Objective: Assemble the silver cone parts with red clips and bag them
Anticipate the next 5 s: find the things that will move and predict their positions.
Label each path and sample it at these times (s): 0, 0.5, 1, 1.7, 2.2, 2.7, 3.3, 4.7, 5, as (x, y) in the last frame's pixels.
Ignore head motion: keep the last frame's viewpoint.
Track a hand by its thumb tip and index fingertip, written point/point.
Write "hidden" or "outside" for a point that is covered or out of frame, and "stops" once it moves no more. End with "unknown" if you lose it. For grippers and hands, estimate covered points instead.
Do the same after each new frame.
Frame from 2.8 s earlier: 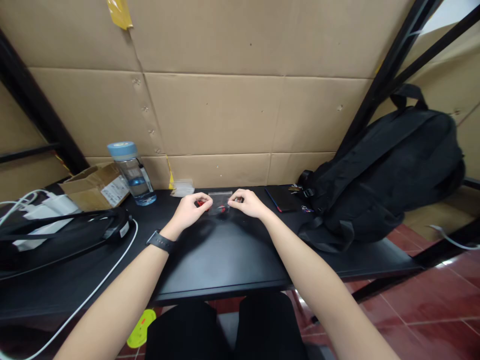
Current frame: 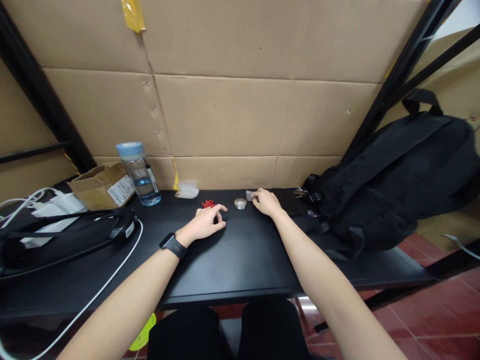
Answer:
silver cone part: hidden hidden (239, 203) (243, 198) (223, 202) (223, 201) (232, 223) stops
small red clip: hidden hidden hidden (217, 204) (216, 199) (221, 201) (233, 219) stops
left hand: (225, 224)/(228, 213) (203, 211)/(205, 206) (210, 210)/(208, 211) (217, 205)/(218, 204) (218, 201)/(221, 202) (219, 201)/(220, 203) (205, 206)/(207, 205) (204, 212)/(203, 217) (206, 205)/(208, 205)
right hand: (254, 199)/(252, 199) (246, 200)/(243, 196) (239, 206)/(237, 202) (238, 207)/(237, 199) (221, 211)/(221, 198) (224, 201)/(222, 204) (233, 214)/(235, 217) (243, 207)/(246, 202) (243, 207)/(246, 202)

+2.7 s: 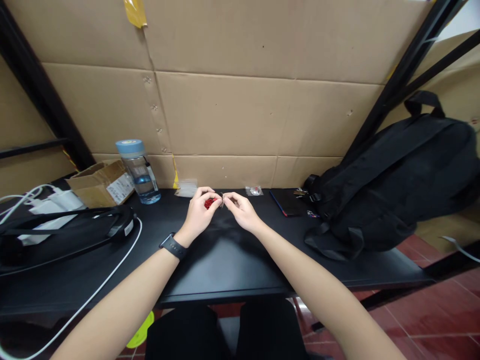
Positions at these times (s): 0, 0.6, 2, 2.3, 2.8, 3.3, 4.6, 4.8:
silver cone part: (223, 200) (231, 223) stops
silver cone part: hidden hidden (241, 202) (242, 201) (224, 200) (225, 200) (217, 228) (217, 228)
small red clip: (221, 200) (233, 219) (234, 220) (234, 220) (234, 220) (234, 220) hidden hidden
small red clip: hidden hidden hidden (205, 204) (217, 200) (223, 199) (220, 225) (220, 225)
left hand: (219, 200)/(220, 202) (205, 205)/(207, 204) (203, 211)/(202, 216) (206, 204)/(207, 204) (219, 200)/(220, 202) (220, 201)/(221, 202) (204, 206)/(201, 207) (198, 206)/(195, 203)
right hand: (224, 200)/(222, 203) (232, 213)/(235, 216) (242, 206)/(245, 201) (243, 206)/(246, 201) (223, 210)/(227, 202) (224, 201)/(224, 203) (231, 223)/(231, 222) (231, 222)/(229, 219)

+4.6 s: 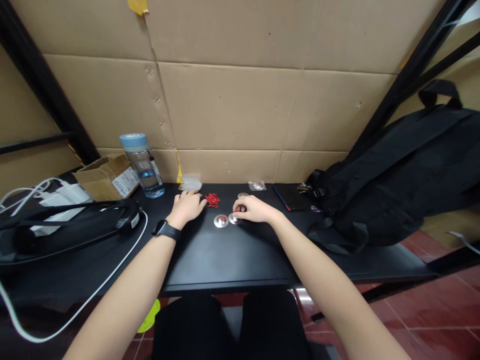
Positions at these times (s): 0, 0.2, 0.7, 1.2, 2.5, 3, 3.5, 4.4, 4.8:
silver cone part: (234, 218) (234, 219) (235, 218) (241, 217) (228, 195) (242, 187) (246, 204) (245, 208) (238, 209)
silver cone part: (221, 221) (221, 221) (221, 221) (222, 219) (221, 199) (239, 187) (244, 204) hidden hidden
small red clip: hidden hidden (239, 212) hidden (234, 196) hidden hidden hidden hidden
small red clip: (223, 218) (223, 218) (223, 218) hidden hidden (235, 186) hidden hidden hidden
small clear plastic bag: hidden hidden (220, 189) (226, 202) hidden (226, 201) (233, 204) (233, 208) (233, 209)
left hand: (208, 200)/(205, 201) (202, 200)/(199, 197) (222, 202)/(225, 198) (223, 217)/(223, 221) (223, 194)/(217, 196) (222, 221)/(225, 210) (231, 227)/(232, 224) (228, 233)/(241, 224) (227, 234)/(240, 226)
right hand: (234, 217)/(235, 216) (234, 216)/(233, 213) (238, 219)/(236, 220) (246, 215)/(244, 217) (224, 204)/(225, 188) (236, 195)/(239, 183) (244, 218)/(240, 208) (242, 224)/(246, 214) (244, 215)/(239, 209)

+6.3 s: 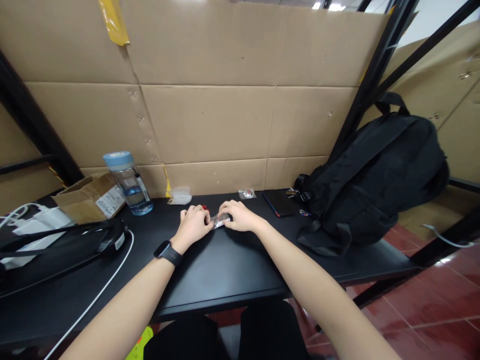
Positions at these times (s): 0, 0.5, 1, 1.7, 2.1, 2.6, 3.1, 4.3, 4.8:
small clear plastic bag: (220, 220) (220, 218) (230, 222) (253, 207) (257, 200) stops
silver cone part: hidden hidden hidden hidden hidden (233, 206) (219, 203) (213, 209) (214, 209)
left hand: (212, 223)/(209, 225) (212, 222)/(215, 212) (217, 220)/(216, 212) (192, 209)/(196, 204) (202, 221)/(205, 218) (206, 213)/(206, 217) (210, 209)/(207, 204) (209, 210)/(210, 204) (211, 209)/(206, 203)
right hand: (225, 223)/(219, 219) (229, 222)/(221, 214) (241, 223)/(232, 215) (258, 212)/(254, 212) (239, 209)/(236, 201) (233, 210)/(232, 203) (221, 211)/(220, 201) (214, 211)/(217, 205) (215, 209)/(215, 210)

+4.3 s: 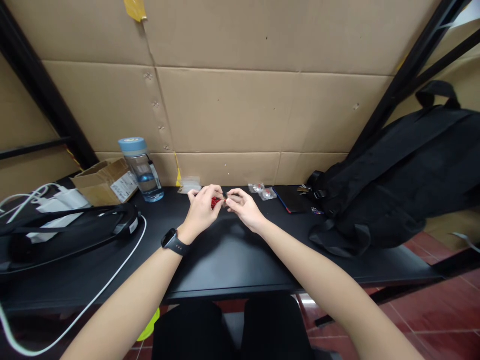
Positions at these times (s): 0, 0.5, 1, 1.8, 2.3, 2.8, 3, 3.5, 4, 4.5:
silver cone part: (226, 200) (227, 200) (230, 209) (236, 220) stops
silver cone part: hidden hidden hidden (243, 200) (243, 199) (234, 193) (226, 197) (225, 198) (225, 205) (223, 216)
small red clip: (223, 199) (224, 200) (230, 206) (238, 218) stops
small red clip: hidden hidden hidden hidden hidden (224, 200) (222, 197) (222, 198) (222, 205) (222, 212)
left hand: (221, 201)/(221, 195) (223, 200)/(218, 193) (230, 210)/(228, 199) (213, 212)/(218, 205) (216, 210)/(221, 203) (222, 200)/(220, 193) (223, 199)/(220, 192) (221, 200)/(220, 191) (225, 199)/(224, 192) (223, 214)/(227, 205)
right hand: (227, 202)/(229, 196) (227, 200)/(226, 201) (232, 203)/(231, 206) (242, 203)/(243, 200) (243, 201)/(244, 197) (233, 202)/(236, 193) (227, 208)/(231, 196) (226, 203)/(229, 200) (228, 203)/(229, 208) (244, 202)/(240, 199)

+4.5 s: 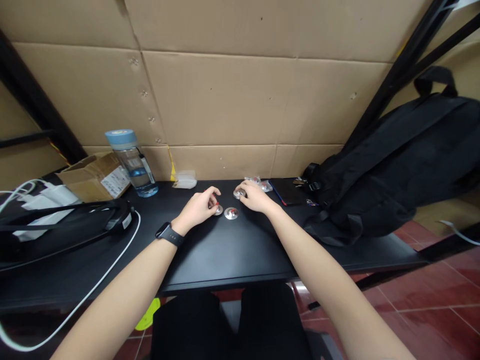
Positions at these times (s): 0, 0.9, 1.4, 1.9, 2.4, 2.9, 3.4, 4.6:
silver cone part: (231, 213) (227, 199) (223, 200) (223, 197) (230, 192) (246, 183) (248, 193) (240, 208)
silver cone part: (218, 210) (219, 201) (220, 200) (221, 197) (229, 192) (242, 183) (244, 193) hidden
small red clip: (233, 211) (233, 199) hidden hidden hidden hidden hidden hidden
small red clip: (217, 206) (215, 201) (217, 199) (218, 199) (225, 193) (238, 185) hidden hidden
small clear plastic bag: hidden hidden hidden hidden (184, 177) (229, 208) (241, 216) (235, 209)
left hand: (218, 208)/(222, 199) (216, 203)/(221, 196) (218, 199)/(217, 192) (205, 193)/(207, 192) (184, 186)/(184, 180) (225, 209)/(226, 206) (233, 218)/(246, 221) (233, 234)/(244, 227)
right hand: (239, 196)/(235, 193) (232, 201)/(231, 202) (220, 198)/(222, 195) (220, 205)/(220, 193) (229, 195)/(228, 186) (242, 194)/(237, 181) (248, 202)/(239, 193) (247, 216)/(240, 207)

